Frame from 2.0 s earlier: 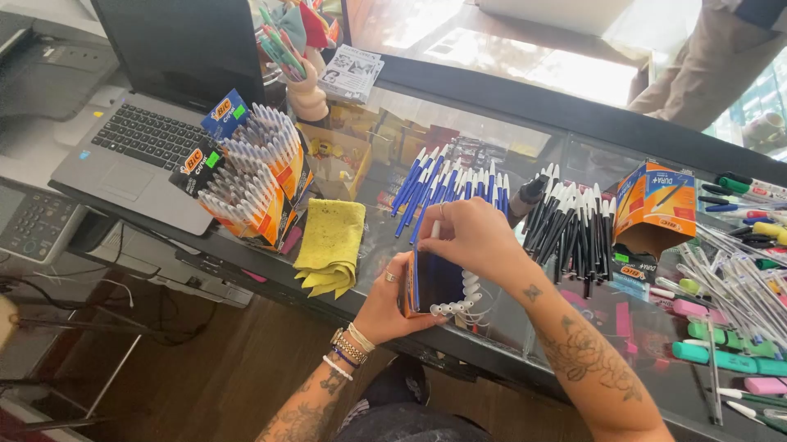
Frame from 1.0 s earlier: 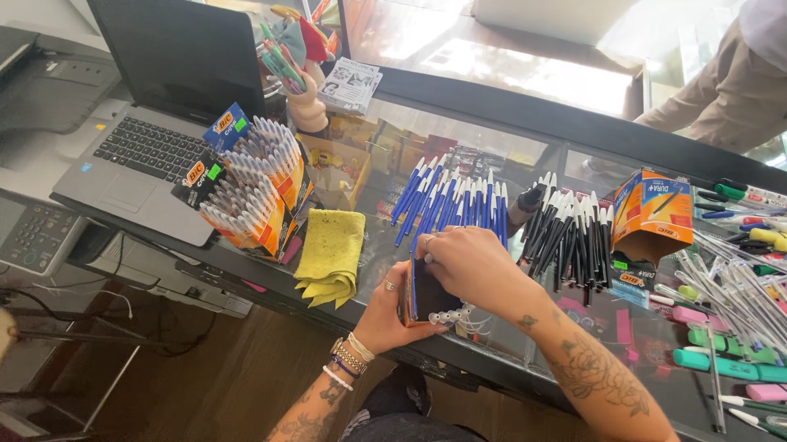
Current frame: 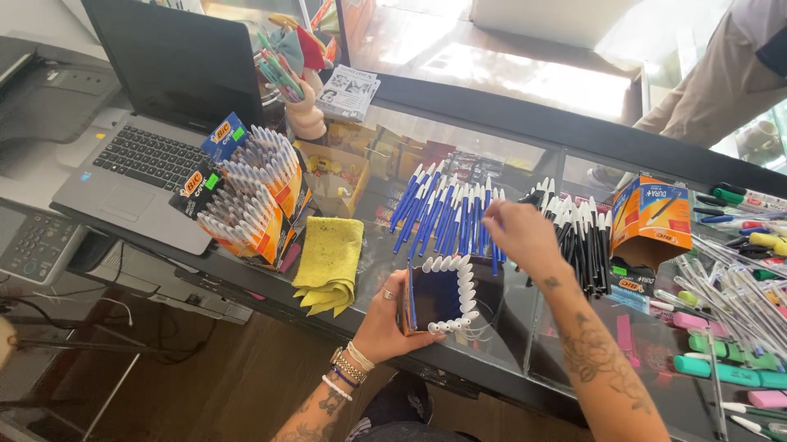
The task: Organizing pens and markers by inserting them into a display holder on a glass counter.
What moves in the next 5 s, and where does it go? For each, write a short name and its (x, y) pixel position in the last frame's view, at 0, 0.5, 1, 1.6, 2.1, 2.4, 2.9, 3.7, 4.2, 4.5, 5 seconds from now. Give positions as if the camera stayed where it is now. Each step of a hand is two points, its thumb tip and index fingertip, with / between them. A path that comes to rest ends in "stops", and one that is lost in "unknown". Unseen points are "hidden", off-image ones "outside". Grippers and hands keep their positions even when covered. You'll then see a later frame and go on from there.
blue pen with white cap: (502, 223) (502, 221) (503, 331) (422, 340) (431, 339) (426, 338) (424, 331) (420, 328) hidden hidden hidden
blue pen with white cap: (494, 232) (494, 232) (494, 232) (494, 232) (494, 232) (494, 232) (503, 221) (512, 229) (431, 262) (436, 255) (423, 254)
right hand: (481, 226)/(485, 225) (494, 247)/(504, 251) (464, 313)/(459, 297) (421, 341)/(432, 336) (411, 341)/(436, 336) (422, 332)/(434, 335) (498, 243)/(505, 237) (501, 245)/(498, 234) (431, 262)/(429, 245) (448, 243)/(446, 198) (417, 260)/(420, 257)

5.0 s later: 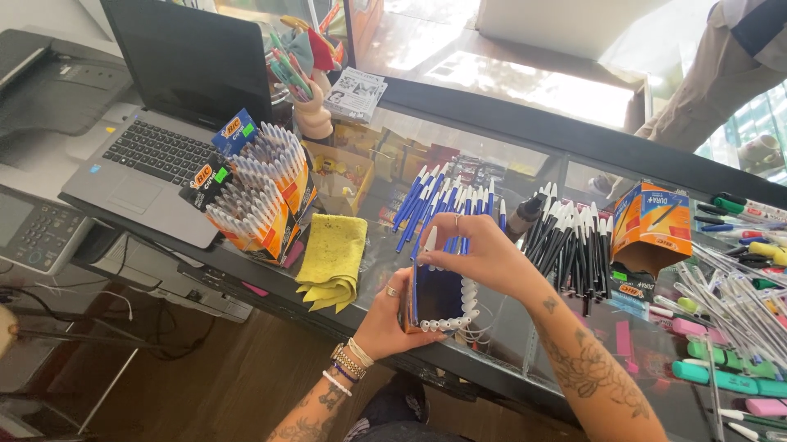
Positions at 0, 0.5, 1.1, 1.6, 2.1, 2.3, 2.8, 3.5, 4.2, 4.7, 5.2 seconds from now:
blue pen with white cap: (429, 247) (429, 257) (423, 262) (416, 261) (419, 263) (419, 263) hidden hidden hidden hidden hidden
bunch of blue pens: (472, 204) (472, 204) (472, 204) (472, 204) (472, 204) (472, 204) (482, 194) (473, 184) (497, 196) (497, 193) (493, 116)
right hand: (421, 257)/(424, 254) (423, 269)/(429, 260) (421, 275)/(428, 263) (418, 280)/(422, 274) (491, 252)/(490, 200) (525, 242)/(544, 216) (450, 230)/(496, 206) (470, 228)/(482, 239) (471, 239)/(478, 246) (471, 235)/(483, 243) (463, 248)/(492, 256)

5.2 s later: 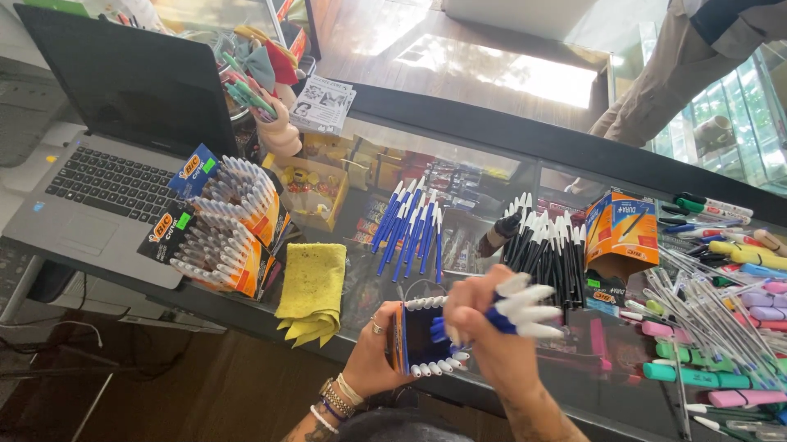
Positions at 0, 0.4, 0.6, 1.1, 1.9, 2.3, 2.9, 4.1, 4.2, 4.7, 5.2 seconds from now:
bunch of blue pens: (494, 316) (457, 320) (443, 333) (448, 342) hidden hidden hidden hidden hidden hidden hidden
bunch of blue pens: (427, 238) (427, 238) (427, 238) (424, 230) (438, 220) (464, 238) (462, 245) (520, 310) (511, 304) (461, 317) (424, 314)
left hand: (430, 368)/(408, 311) (427, 368)/(408, 310) (430, 367)/(406, 308) (431, 370)/(409, 307) (431, 369)/(407, 306) (429, 369)/(407, 307) (427, 368)/(408, 307) (439, 366)/(423, 301) (441, 366)/(426, 303) (436, 366)/(413, 299) (428, 370)/(392, 313)
right hand: (451, 311)/(480, 316) (414, 324)/(430, 328) (435, 372)/(425, 280) (409, 223)/(447, 212) (439, 230)/(450, 228) (439, 223)/(450, 243) (448, 223)/(453, 225) (524, 281)/(524, 287) (507, 279)/(504, 282) (482, 294)/(478, 275) (433, 227)/(445, 214)

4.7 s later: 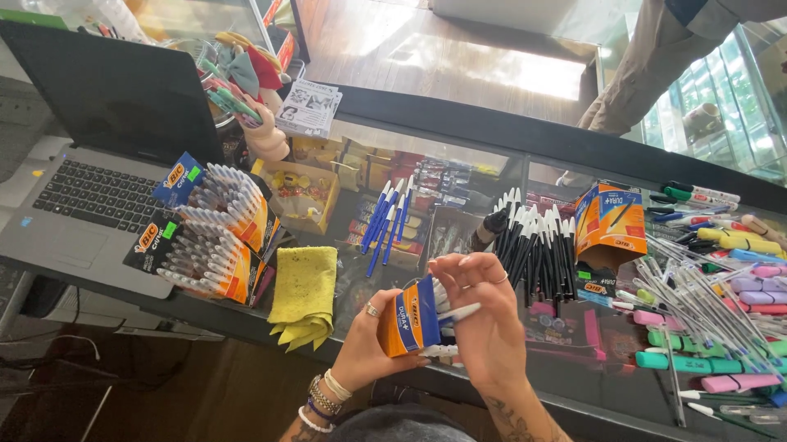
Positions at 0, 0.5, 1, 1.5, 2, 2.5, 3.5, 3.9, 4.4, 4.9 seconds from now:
orange BIC pen box with blue header: (416, 319) (406, 331) (403, 338) (404, 337) (407, 338) (408, 341) (423, 312) (427, 309) (419, 308) (414, 311)
bunch of blue pens: (448, 312) (415, 311) hidden hidden hidden hidden hidden hidden hidden hidden
bunch of blue pens: (387, 221) (387, 221) (384, 208) (410, 210) (460, 204) (435, 236) (535, 253) (572, 274) (489, 278) (461, 287)
left hand: (428, 362)/(404, 296) (421, 366)/(384, 312) (418, 367)/(388, 312) (420, 366)/(388, 311) (421, 367)/(392, 312) (422, 369)/(392, 311) (431, 354)/(403, 293) (432, 352)/(410, 289) (430, 350)/(403, 286) (427, 353)/(402, 289)
right hand: (468, 288)/(462, 270) (421, 225)/(434, 212) (361, 228)/(398, 196) (398, 211)/(402, 207) (437, 210)/(443, 199) (441, 252)/(455, 260) (519, 240)/(524, 229) (555, 257)/(564, 250) (448, 274)/(465, 266) (428, 303)/(442, 233)

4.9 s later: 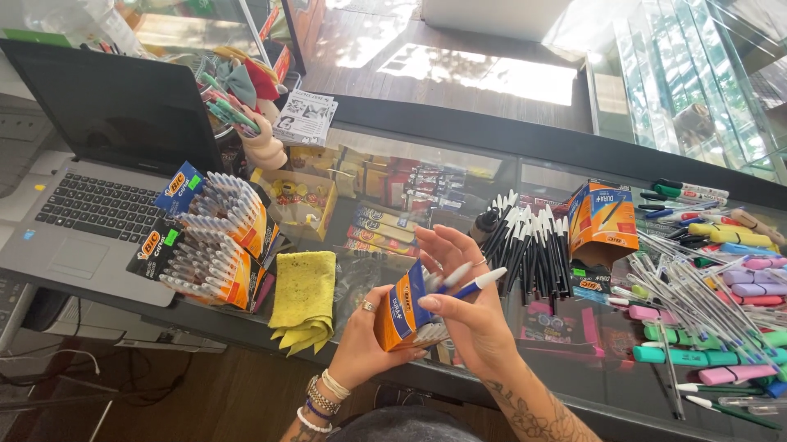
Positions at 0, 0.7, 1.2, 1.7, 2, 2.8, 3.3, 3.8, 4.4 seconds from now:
orange BIC pen box with blue header: (409, 311) (404, 326) (425, 254) (298, 168) (291, 175) stops
orange BIC pen box with black header: (601, 222) (601, 222) (601, 222) (601, 222) (601, 222) (622, 215) (648, 187) (465, 313) (451, 312)
bunch of blue pens: (453, 284) (396, 326) hidden hidden hidden hidden hidden hidden hidden
left hand: (425, 353)/(398, 291) (391, 361)/(382, 290) (394, 327)/(347, 280) (396, 360)/(388, 327) (397, 360)/(389, 321) (413, 347)/(403, 308) (418, 333)/(411, 291) (475, 363)/(464, 303) (460, 345)/(434, 280)
right hand: (421, 300)/(434, 232) (417, 369)/(416, 294) (398, 290)/(411, 263) (295, 203)/(320, 174) (294, 216)/(313, 179) (629, 259)/(633, 235) (655, 229)/(670, 216) (485, 350)/(477, 351) (524, 224)/(539, 223)

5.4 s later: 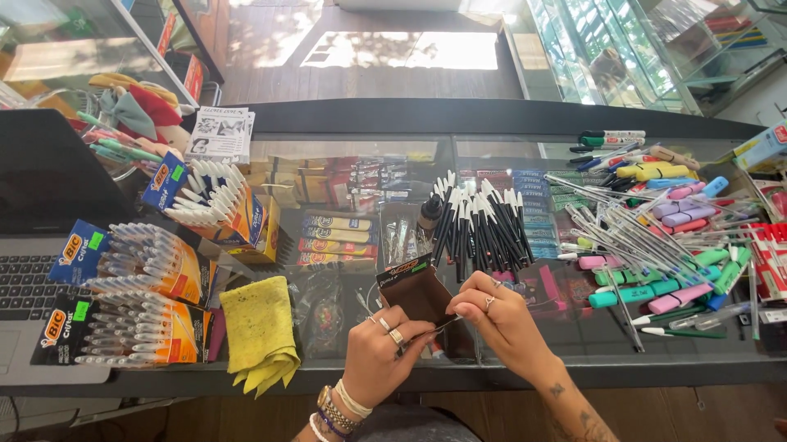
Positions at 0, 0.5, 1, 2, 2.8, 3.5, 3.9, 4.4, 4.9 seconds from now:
orange BIC pen box with black header: (416, 297) (421, 298) (422, 299) (430, 284) (445, 280) (444, 279) (443, 276) (460, 281) (452, 275)
black pen with white cap: (460, 316) (451, 326) (459, 320) (464, 300) (469, 311) (472, 311) (459, 314) (478, 318) hidden
black pen with white cap: hidden hidden (500, 241) (553, 251) (485, 312) (491, 312) (516, 310) (507, 303) (471, 314)
left hand: (431, 330)/(432, 329) (433, 333)/(435, 329) (432, 335)/(434, 333) (451, 327)/(444, 300) (450, 315)/(447, 320) (451, 317)/(449, 318) (451, 322)/(450, 302) (451, 316)/(452, 318) (457, 314)/(451, 312)
right hand: (461, 304)/(449, 311) (455, 313)/(451, 313) (499, 237)/(496, 231) (566, 240)/(566, 245) (460, 322)/(464, 318) (463, 321)/(469, 320) (499, 323)/(491, 272) (511, 306)/(485, 305) (468, 312)/(459, 307)

